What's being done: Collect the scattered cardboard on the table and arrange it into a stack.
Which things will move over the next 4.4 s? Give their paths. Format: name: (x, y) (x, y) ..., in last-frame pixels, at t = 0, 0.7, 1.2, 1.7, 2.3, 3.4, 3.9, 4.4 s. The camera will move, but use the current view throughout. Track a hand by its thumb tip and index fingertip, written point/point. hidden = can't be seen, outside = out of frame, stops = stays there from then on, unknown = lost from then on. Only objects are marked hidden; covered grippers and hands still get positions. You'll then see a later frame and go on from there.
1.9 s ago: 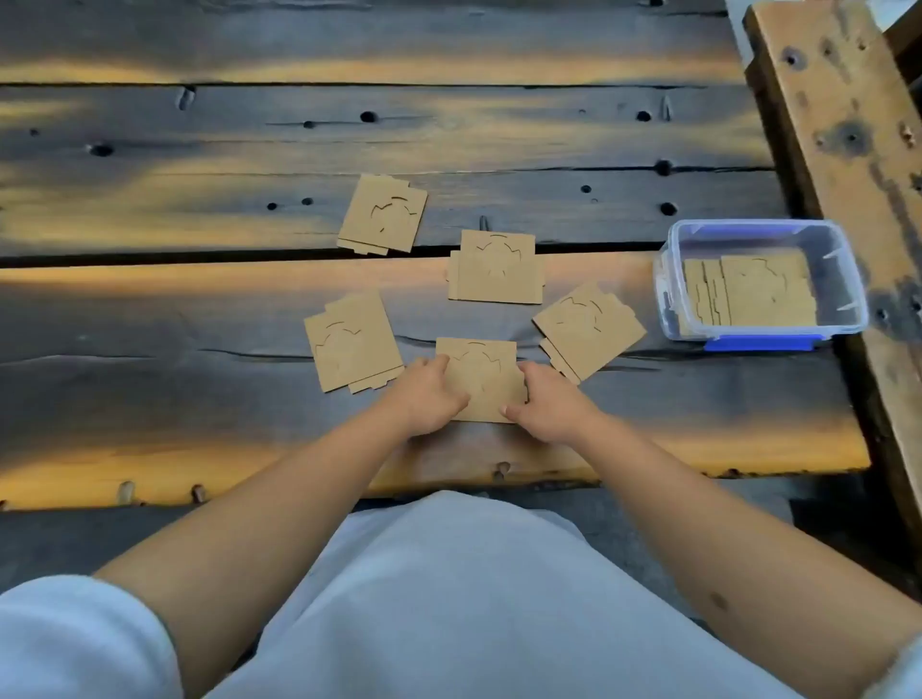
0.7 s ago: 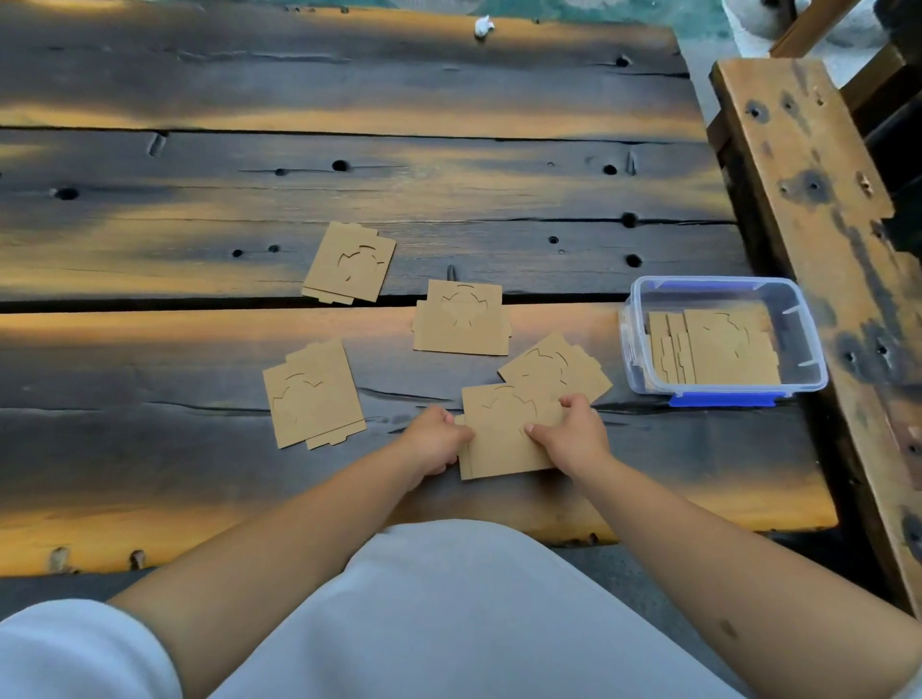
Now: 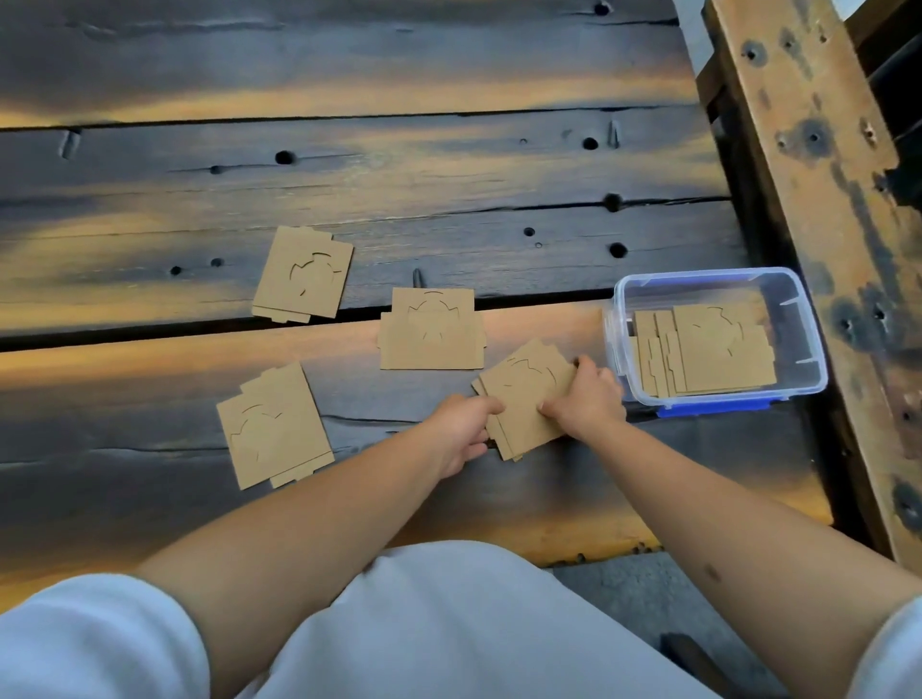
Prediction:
brown die-cut cardboard piece: (529, 396) (444, 375) (433, 337) (412, 378) (315, 470) (270, 438) (288, 363) (301, 268)
left hand: (501, 405)/(486, 408) (393, 376)/(404, 347) (393, 335)/(382, 309) (375, 384)/(369, 368) (268, 481)/(272, 464) (240, 445)/(228, 431) (259, 363)/(248, 344) (272, 262)/(260, 245)
right hand: (535, 406)/(574, 368) (464, 376)/(486, 372) (448, 336)/(485, 320) (424, 384)/(451, 360) (328, 468)/(361, 436) (291, 433)/(321, 401) (298, 370)/(333, 348) (307, 274)/(339, 260)

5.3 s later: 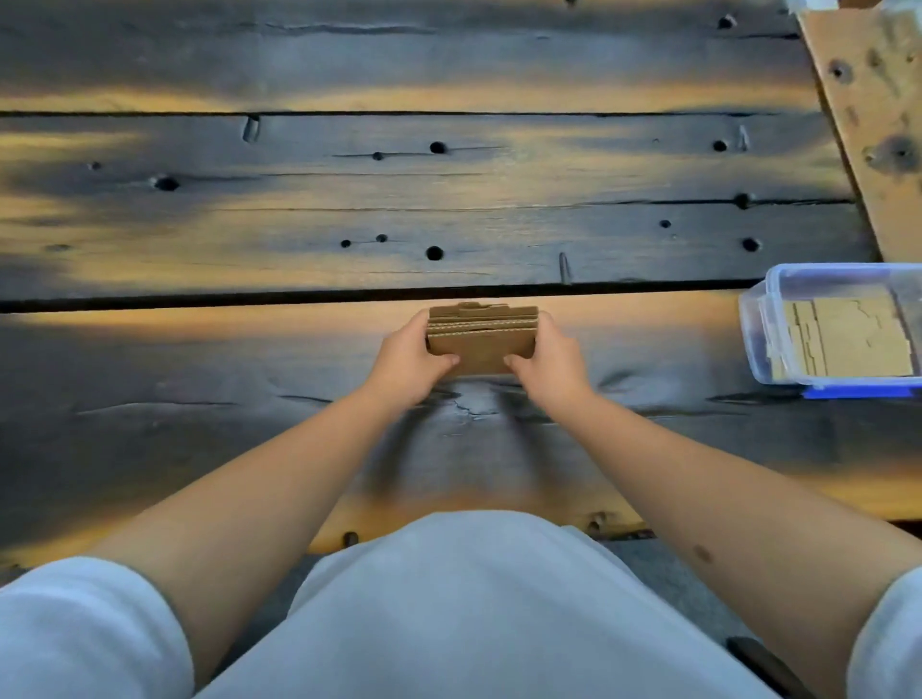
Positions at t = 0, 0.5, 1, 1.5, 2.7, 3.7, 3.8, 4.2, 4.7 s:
brown die-cut cardboard piece: (483, 347) (488, 417) (490, 426) (490, 428) (486, 427) (477, 426) (479, 426) (488, 432) (488, 431)
brown die-cut cardboard piece: hidden hidden hidden hidden (531, 377) (516, 412) (505, 422) hidden hidden
left hand: (458, 361)/(455, 327) (461, 430)/(457, 395) (455, 435)/(461, 407) (456, 434)/(460, 411) (455, 437)/(462, 417) (450, 436)/(459, 417) (454, 447)/(462, 419) (463, 449)/(470, 430) (463, 446)/(461, 411)
right hand: (506, 358)/(517, 329) (511, 430)/(520, 407) (515, 429)/(526, 392) (541, 409)/(539, 402) (592, 376)/(591, 364) (556, 422)/(559, 418) (544, 433)/(555, 436) (540, 453)/(543, 435) (535, 431)/(531, 409)

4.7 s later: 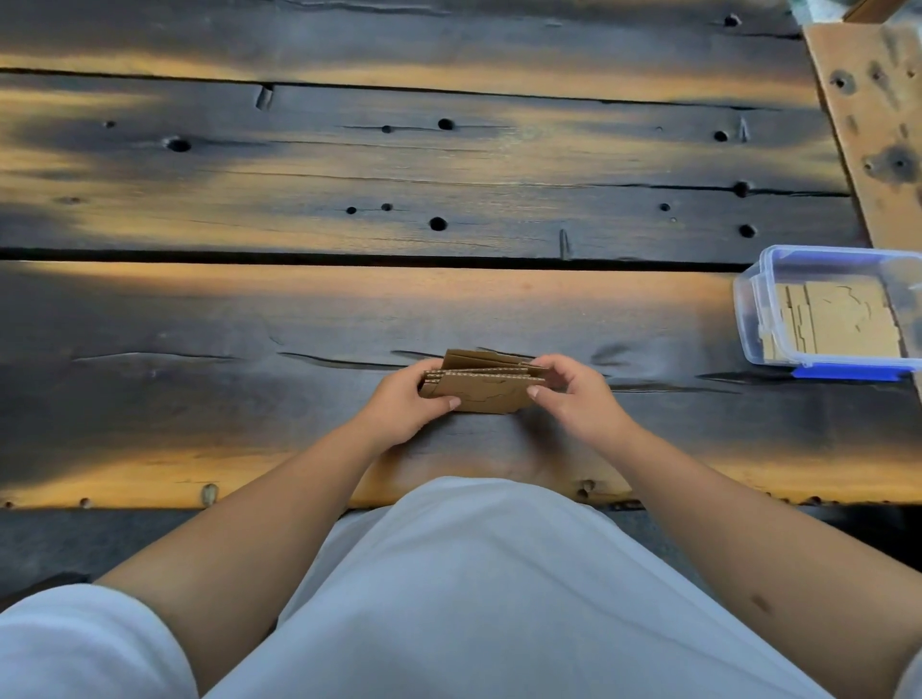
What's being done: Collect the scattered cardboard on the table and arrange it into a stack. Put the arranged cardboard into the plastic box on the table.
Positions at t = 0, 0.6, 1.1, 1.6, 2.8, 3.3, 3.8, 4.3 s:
brown die-cut cardboard piece: (483, 389) (477, 392) (477, 391) (469, 393) (478, 398) (475, 393) (474, 362) (454, 338)
brown die-cut cardboard piece: hidden (542, 334) (462, 340) (467, 386) hidden hidden hidden hidden
left hand: (457, 402)/(456, 370) (446, 404)/(447, 387) (447, 402)/(442, 389) (442, 403)/(399, 359) (453, 408)/(427, 348) (444, 397)/(428, 386) (442, 359)/(421, 361) (414, 336)/(407, 326)
right hand: (528, 390)/(525, 368) (588, 315)/(575, 315) (466, 305)/(456, 314) (439, 351)/(444, 359) (505, 402)/(520, 369) (506, 401)/(521, 398) (509, 365)/(517, 346) (493, 343)/(498, 323)

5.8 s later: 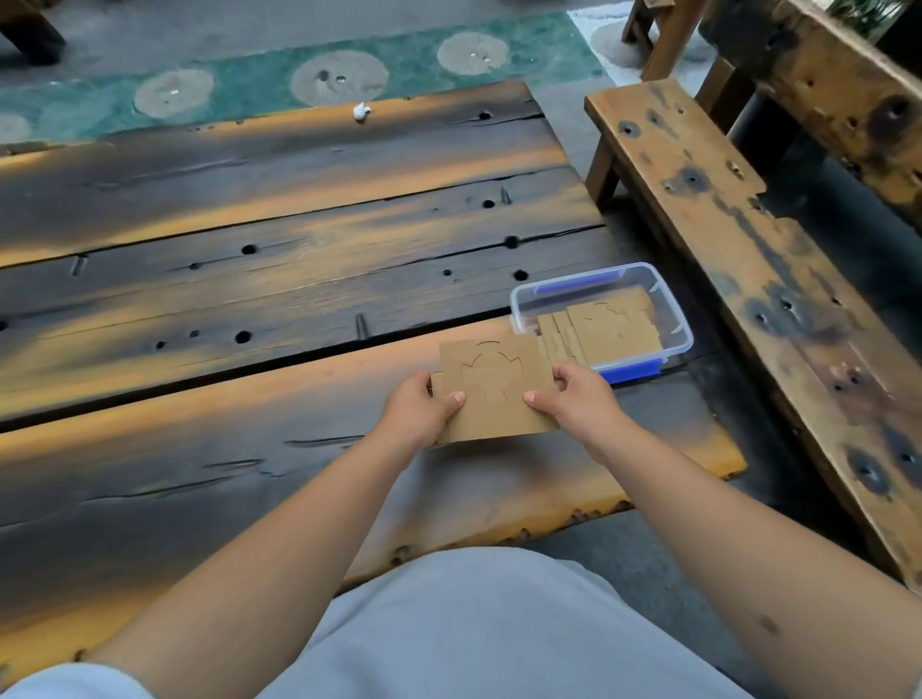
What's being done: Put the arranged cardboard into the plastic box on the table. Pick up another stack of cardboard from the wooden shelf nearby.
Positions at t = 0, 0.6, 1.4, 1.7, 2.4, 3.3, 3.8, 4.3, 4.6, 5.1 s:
brown die-cut cardboard piece: (496, 386) (598, 321) (600, 334) (598, 336) (608, 327) stops
left hand: (461, 390)/(449, 386) (570, 328)/(550, 319) (572, 345)/(558, 331) (567, 346)/(551, 329) (539, 313)/(510, 273) (383, 292)/(325, 213) (419, 270)/(377, 158) (717, 351)/(710, 196) outside outside
right hand: (524, 396)/(527, 378) (625, 324)/(630, 315) (629, 338)/(635, 321) (630, 337)/(636, 321) (559, 313)/(581, 263) (387, 298)/(426, 203) (443, 285)/(517, 172) (715, 357)/(845, 261) outside unknown

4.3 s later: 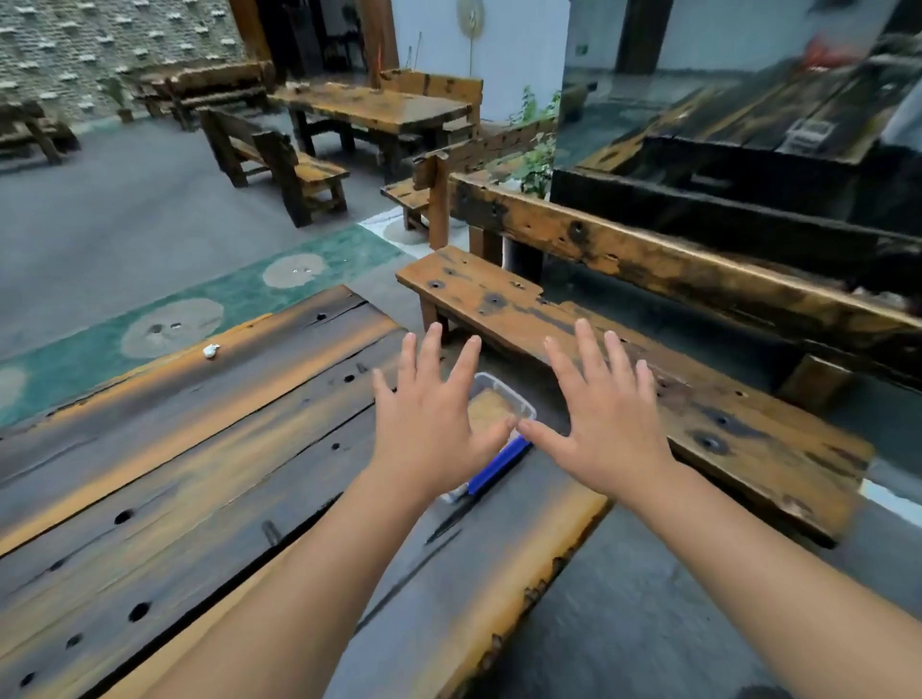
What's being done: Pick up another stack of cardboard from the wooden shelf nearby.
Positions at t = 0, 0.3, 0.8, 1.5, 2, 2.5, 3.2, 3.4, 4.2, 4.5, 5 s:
left hand: (515, 408)/(474, 333) (745, 416)/(706, 326) outside outside unknown
right hand: (517, 412)/(551, 339) (752, 416)/(802, 345) outside unknown

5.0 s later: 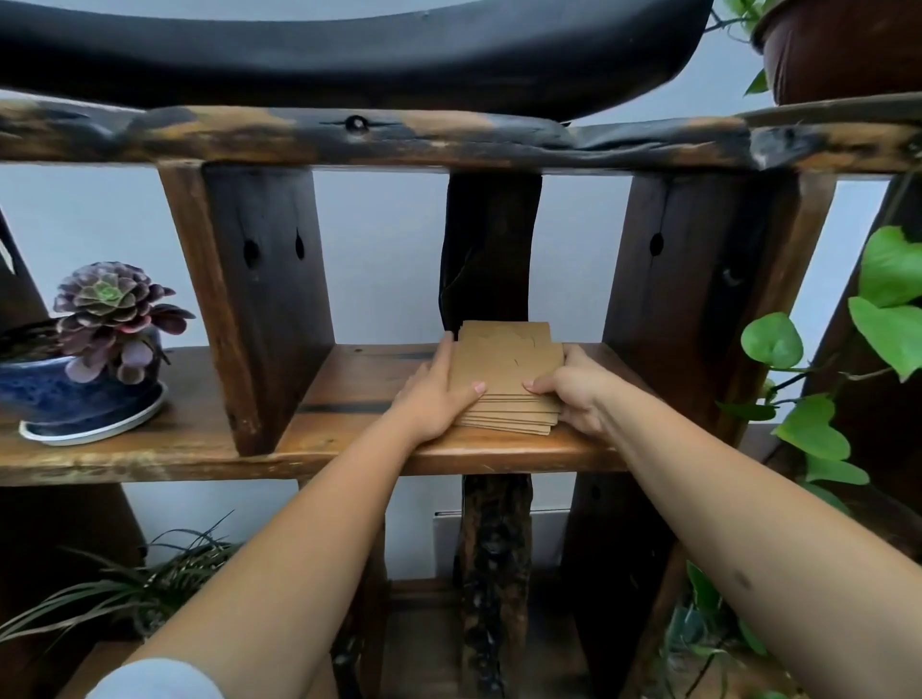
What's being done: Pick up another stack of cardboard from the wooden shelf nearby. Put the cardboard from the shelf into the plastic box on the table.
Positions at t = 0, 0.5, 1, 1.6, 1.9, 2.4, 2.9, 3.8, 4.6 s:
thick stack of brown cardboard: (504, 375) (494, 351) (498, 366) (497, 370) (498, 380) (505, 494) (523, 687) outside hidden
left hand: (485, 381)/(448, 332) (468, 375)/(440, 308) (467, 392)/(452, 334) (469, 383)/(448, 365) (469, 392)/(446, 372) (464, 502)/(446, 462) (476, 697)/(455, 652) outside unknown
right hand: (521, 390)/(537, 355) (511, 380)/(546, 295) (508, 391)/(536, 349) (519, 380)/(543, 349) (522, 387)/(540, 372) (533, 502)/(544, 467) (559, 697)/(554, 653) outside unknown

